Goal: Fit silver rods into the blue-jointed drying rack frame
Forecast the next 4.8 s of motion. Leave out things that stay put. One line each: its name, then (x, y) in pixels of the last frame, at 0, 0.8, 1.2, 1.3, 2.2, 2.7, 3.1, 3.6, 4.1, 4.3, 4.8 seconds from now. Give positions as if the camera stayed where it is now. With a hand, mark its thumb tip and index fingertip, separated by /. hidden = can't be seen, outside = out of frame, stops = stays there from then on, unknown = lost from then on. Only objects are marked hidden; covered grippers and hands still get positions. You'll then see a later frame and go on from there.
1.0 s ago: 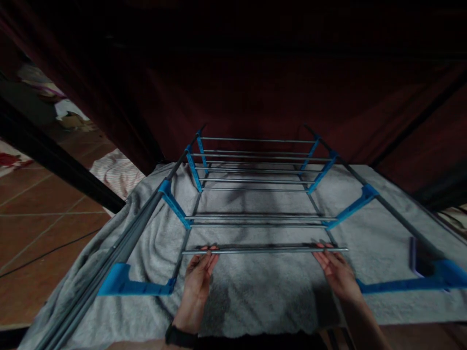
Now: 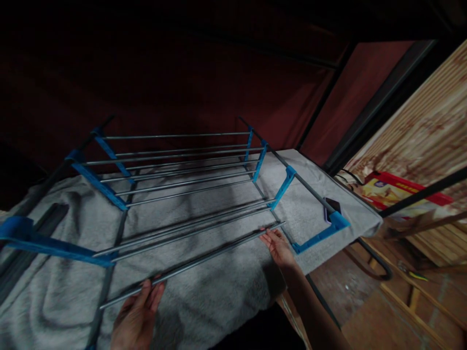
silver metal rod: (214, 253) (215, 254) (218, 254) (218, 254) (221, 253) (223, 252) (226, 251) stops
left hand: (153, 279)/(141, 295) (157, 281)/(142, 295) (167, 280)/(152, 291) (171, 278)/(157, 289) (155, 281)/(145, 295) (135, 290)/(127, 290) (147, 293)/(148, 281) (142, 298)/(152, 283) (147, 303)/(160, 278) (149, 301)/(164, 276) (169, 293)/(183, 269)
right hand: (268, 231)/(272, 234) (267, 230)/(271, 234) (268, 231)/(273, 235) (268, 232)/(272, 235) (260, 238)/(262, 236) stops

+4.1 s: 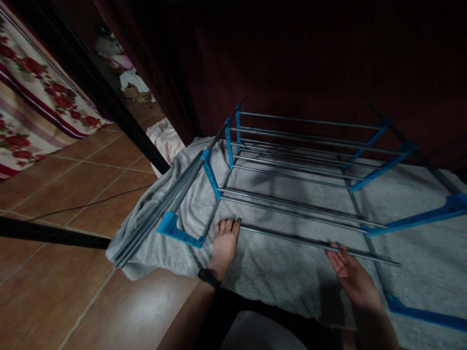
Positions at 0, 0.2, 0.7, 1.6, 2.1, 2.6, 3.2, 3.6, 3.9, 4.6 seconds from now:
silver metal rod: (296, 240) (297, 241) (294, 240) (292, 240) (284, 235) (289, 234) (294, 233) (301, 232) (314, 231) (335, 228)
left hand: (231, 233)/(239, 223) (232, 233)/(242, 224) (244, 237)/(255, 228) (243, 239)/(257, 230) (239, 235)/(249, 228) (241, 231)/(247, 226) (243, 229)/(245, 225) (241, 228)/(244, 224) (236, 225)/(239, 221) (245, 227)/(244, 223)
right hand: (341, 249)/(341, 250) (340, 249)/(341, 250) (339, 250)/(340, 249) (340, 248)/(339, 248) (346, 247)/(347, 247) (363, 247)/(358, 248) (376, 246)/(369, 251) (397, 243)/(388, 242) (430, 237)/(419, 235) outside

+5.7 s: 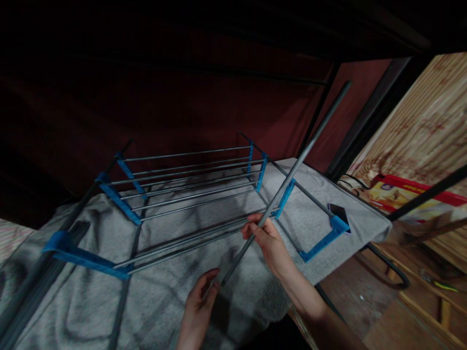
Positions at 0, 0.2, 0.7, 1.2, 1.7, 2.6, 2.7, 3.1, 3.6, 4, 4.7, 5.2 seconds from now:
silver metal rod: (270, 208) (281, 177) (173, 241) (182, 280) (201, 268) (212, 264) (213, 264) (222, 262) (221, 265) (221, 268) (209, 265) (195, 257)
left hand: (219, 280)/(218, 274) (210, 275)/(210, 272) (196, 271)/(191, 258) (194, 271)/(192, 261) (180, 273)/(176, 279) (179, 274)/(174, 286) (180, 275)/(175, 286) (165, 286)/(169, 283) (155, 298)/(156, 294) (133, 305)/(125, 304) (126, 277)/(131, 272) (142, 258)/(147, 250)
right hand: (251, 223)/(250, 221) (253, 218)/(251, 216) (243, 243)/(237, 241) (248, 254)/(238, 255) (269, 240)/(260, 238) (283, 228)/(285, 228) (283, 228)/(284, 229) (284, 226)/(288, 231) (284, 228)/(288, 231) (285, 237)/(286, 236) (284, 248)/(287, 246) (279, 252)/(280, 252)

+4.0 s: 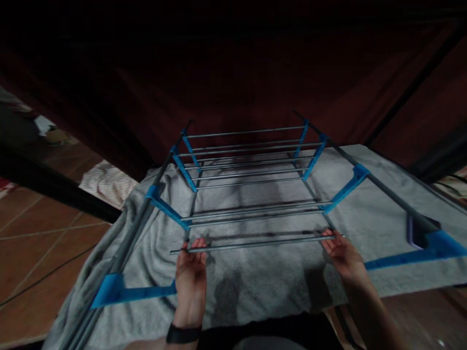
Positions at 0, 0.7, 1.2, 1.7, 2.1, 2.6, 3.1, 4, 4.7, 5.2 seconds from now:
silver metal rod: (259, 244) (250, 238) (238, 228) (226, 228) (213, 223) (216, 215) (251, 192) (273, 234) (271, 240) (265, 241)
left hand: (192, 249)/(188, 246) (190, 228)/(193, 225) (202, 217)/(204, 212) (207, 218)/(209, 213) (219, 223)/(218, 217) (237, 234)/(236, 228) (244, 247)/(242, 241) (222, 255)/(225, 249) (192, 245)/(183, 243) (194, 238)/(189, 236)
right hand: (332, 234)/(334, 233) (330, 245)/(333, 243) (322, 247)/(322, 248) (304, 261)/(301, 258) (283, 276)/(287, 279) (261, 280)/(269, 283) (268, 259)/(266, 257) (306, 219)/(305, 219) (310, 235)/(312, 235) (306, 240)/(308, 238)

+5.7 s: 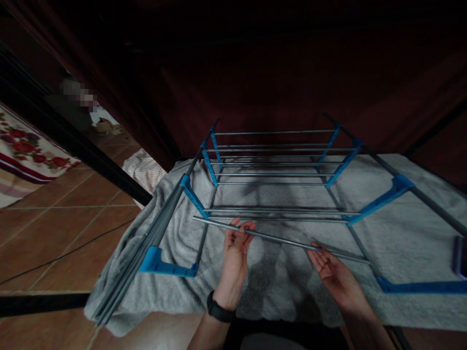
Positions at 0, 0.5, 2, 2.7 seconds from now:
silver metal rod: (274, 237) (248, 225) (251, 198) (293, 188)
left hand: (244, 227)/(239, 221) (269, 229)/(263, 222) (283, 245)/(278, 233) (260, 246)/(258, 238)
right hand: (319, 251)/(322, 246) (307, 251)/(310, 246) (279, 270)/(274, 263) (320, 237)/(312, 235)

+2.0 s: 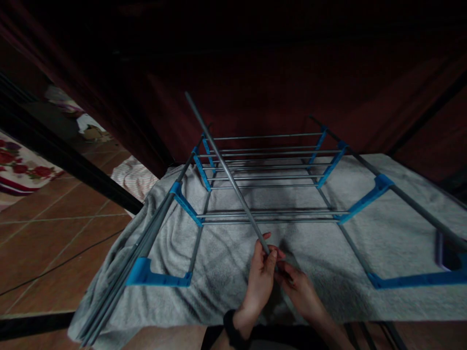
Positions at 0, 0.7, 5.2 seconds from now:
silver metal rod: (244, 202) (284, 191) (270, 240)
left hand: (276, 248)/(271, 236) (253, 250)/(252, 242) (212, 234)/(208, 235)
right hand: (273, 274)/(268, 267) (311, 238)/(304, 236) unknown

